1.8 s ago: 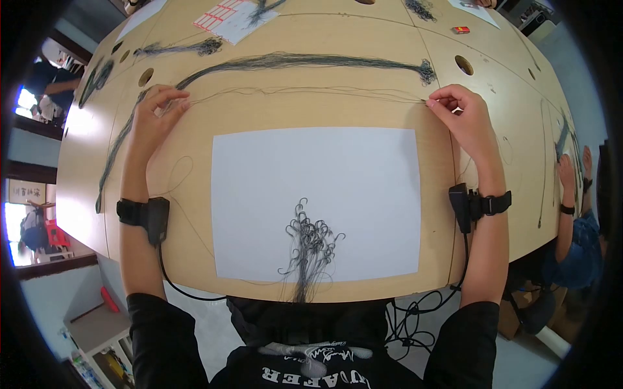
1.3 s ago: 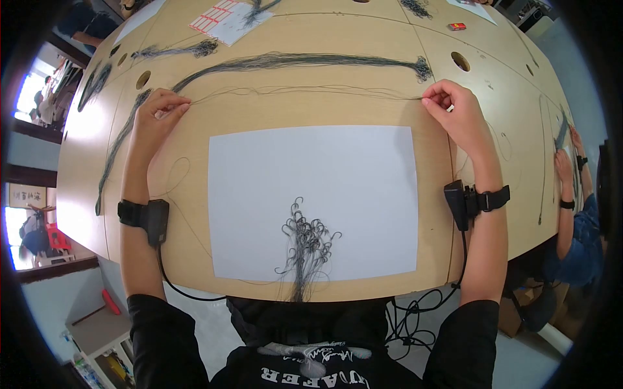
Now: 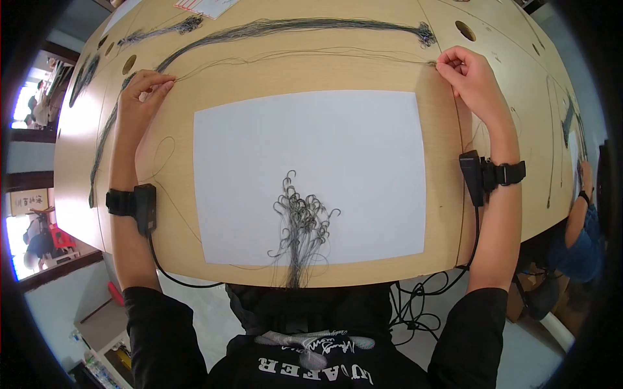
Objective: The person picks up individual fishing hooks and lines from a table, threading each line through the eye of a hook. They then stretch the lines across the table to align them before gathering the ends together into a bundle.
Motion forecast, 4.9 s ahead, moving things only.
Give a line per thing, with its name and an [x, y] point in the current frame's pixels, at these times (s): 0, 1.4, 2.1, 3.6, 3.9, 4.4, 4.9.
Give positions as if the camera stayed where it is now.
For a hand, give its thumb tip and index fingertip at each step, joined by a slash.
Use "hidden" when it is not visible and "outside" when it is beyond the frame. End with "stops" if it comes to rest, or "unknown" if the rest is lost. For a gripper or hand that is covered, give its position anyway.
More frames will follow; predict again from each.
fishing hook with line: [291, 174] [295, 179] [306, 138] [434, 60] [433, 64] [432, 65] hidden
left hand: [169, 85]/[170, 79] [210, 96]/[222, 102] [265, 159]/[278, 143] [174, 79]/[170, 81] [177, 81]/[173, 81] [168, 71]/[164, 68] [161, 69]/[165, 73]
right hand: [438, 62]/[439, 66] [303, 186]/[298, 179] [308, 143]/[310, 137] [437, 58]/[439, 62] [438, 61]/[438, 64] [438, 62]/[437, 65] [306, 187]/[300, 177]

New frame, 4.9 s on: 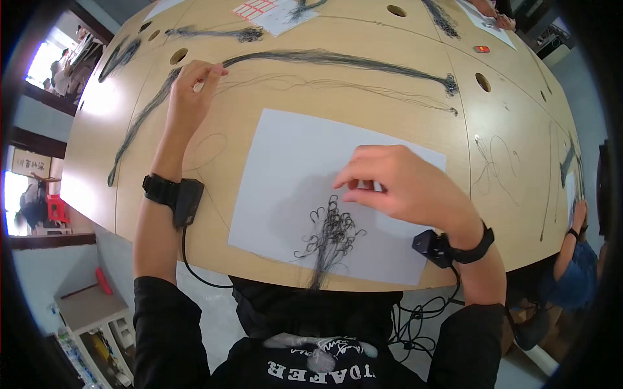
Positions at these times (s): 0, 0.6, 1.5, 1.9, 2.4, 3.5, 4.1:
fishing hook with line: [333, 198] [334, 204] [374, 137] [462, 102] [452, 110] hidden hidden
fishing hook with line: hidden hidden [337, 206] [337, 206] [337, 206] [335, 205] [344, 167]
left hand: [220, 69]/[221, 73] [291, 137]/[291, 139] [330, 191]/[329, 183] [247, 88]/[248, 95] [232, 86]/[227, 83] [305, 137]/[307, 149] [327, 193]/[328, 186]
right hand: [353, 200]/[347, 192] [344, 205]/[344, 196] [379, 141]/[380, 139] [464, 102]/[462, 104] [455, 108]/[456, 110] [342, 211]/[335, 204] [353, 173]/[356, 169]

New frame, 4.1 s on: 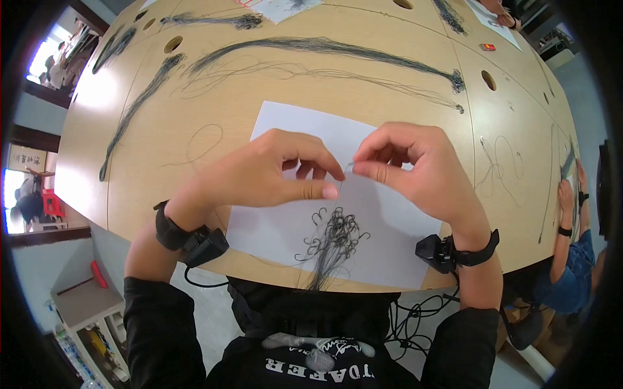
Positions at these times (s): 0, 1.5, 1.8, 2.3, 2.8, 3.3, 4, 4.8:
fishing hook with line: [351, 164] [440, 118] [444, 122] [447, 125] [466, 119] [467, 109] [461, 108] hidden
left hand: [332, 191]/[332, 184] [261, 85]/[253, 82] [261, 88]/[253, 84] [256, 84]/[249, 82] [249, 71]/[252, 75] [213, 74]/[212, 70] [210, 71]/[207, 66] [313, 184]/[323, 175]
right hand: [360, 171]/[364, 166] [441, 122]/[446, 121] [444, 125]/[449, 127] [446, 128]/[451, 127] [463, 117]/[464, 120] [467, 107]/[466, 109] [462, 107]/[462, 109] [377, 235]/[374, 222]

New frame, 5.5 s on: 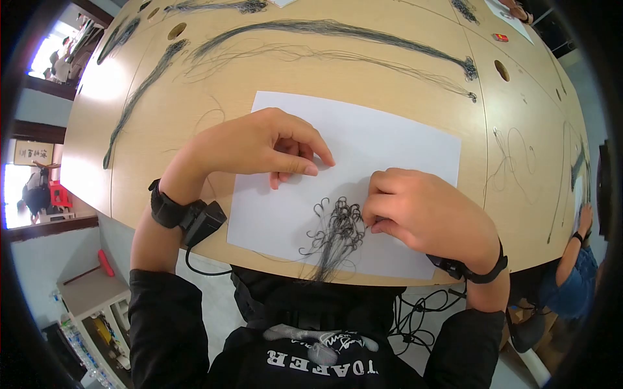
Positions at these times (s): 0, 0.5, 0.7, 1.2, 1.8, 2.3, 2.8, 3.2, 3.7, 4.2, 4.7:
fishing hook with line: [368, 227] [386, 142] [402, 120] [478, 95] [471, 94] hidden hidden hidden hidden hidden hidden
fishing hook with line: hidden hidden hidden hidden hidden hidden [352, 208] [363, 199] [385, 136] [487, 87] [476, 93]
left hand: [310, 174]/[326, 165] [348, 159]/[359, 137] [357, 209]/[360, 204] [239, 40]/[233, 43] [250, 59]/[245, 46] [301, 90]/[308, 93] [327, 133]/[333, 138] [326, 135]/[333, 139] [361, 192]/[362, 179] [217, 24]/[222, 34] [236, 57]/[232, 53]
right hand: [381, 229]/[381, 221] [396, 155]/[402, 146] [412, 127]/[413, 118] [478, 94]/[478, 95] [475, 92]/[476, 92] [391, 197]/[384, 182] [364, 211]/[363, 203] [378, 204]/[379, 194] [401, 145]/[396, 135] [482, 90]/[481, 90] [477, 95]/[475, 95]

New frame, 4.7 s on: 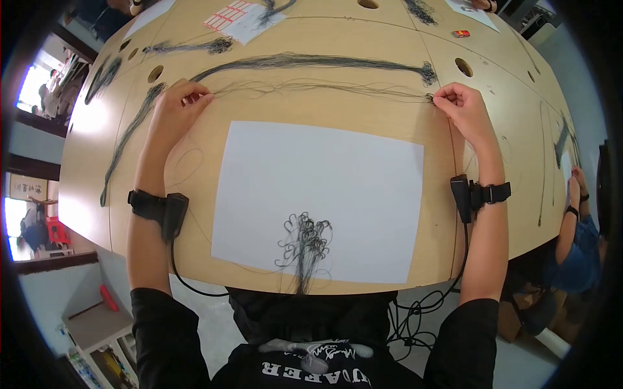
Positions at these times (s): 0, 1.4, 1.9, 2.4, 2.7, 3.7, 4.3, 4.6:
fishing hook with line: hidden hidden [321, 222] [323, 224] [340, 175] [339, 157] [335, 163] [337, 163]
left hand: [208, 98]/[205, 94] [229, 103]/[231, 95] [289, 163]/[293, 161] [291, 162]/[297, 162] [291, 161]/[298, 161] [324, 177]/[331, 190] [321, 172]/[332, 181] [320, 173]/[330, 181]
right hand: [437, 98]/[436, 98] [411, 124]/[410, 120] [332, 228]/[330, 219] [336, 225]/[338, 219] [350, 178]/[350, 171] [352, 152]/[342, 148] [344, 159]/[333, 160] [347, 159]/[335, 160]

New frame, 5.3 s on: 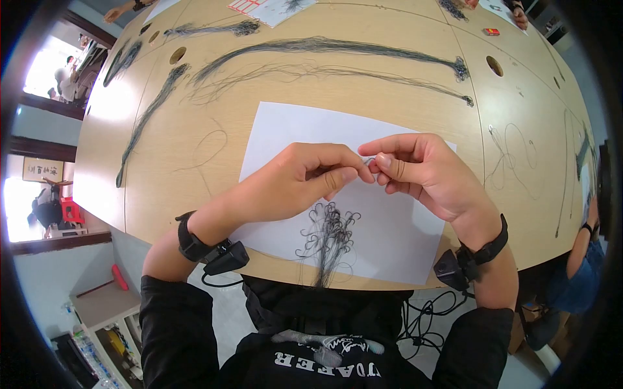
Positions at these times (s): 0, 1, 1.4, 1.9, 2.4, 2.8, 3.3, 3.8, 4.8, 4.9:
fishing hook with line: [370, 160] [364, 176] [363, 164] [361, 158] [361, 159] [361, 163] [359, 158] [359, 159] [476, 92] [474, 94]
left hand: [353, 175]/[364, 179] [350, 180]/[355, 186] [349, 177]/[347, 165] [349, 168]/[349, 162] [348, 157]/[351, 161] [342, 167]/[343, 165] [343, 164]/[342, 160] [346, 166]/[343, 159] [204, 57]/[206, 65] [210, 67]/[210, 70]
right hand: [378, 158]/[362, 155] [375, 179]/[368, 175] [379, 166]/[372, 162] [375, 162]/[371, 154] [368, 168]/[358, 154] [369, 163]/[366, 154] [372, 161]/[367, 154] [368, 167]/[363, 158] [478, 94]/[473, 91] [478, 95]/[474, 93]

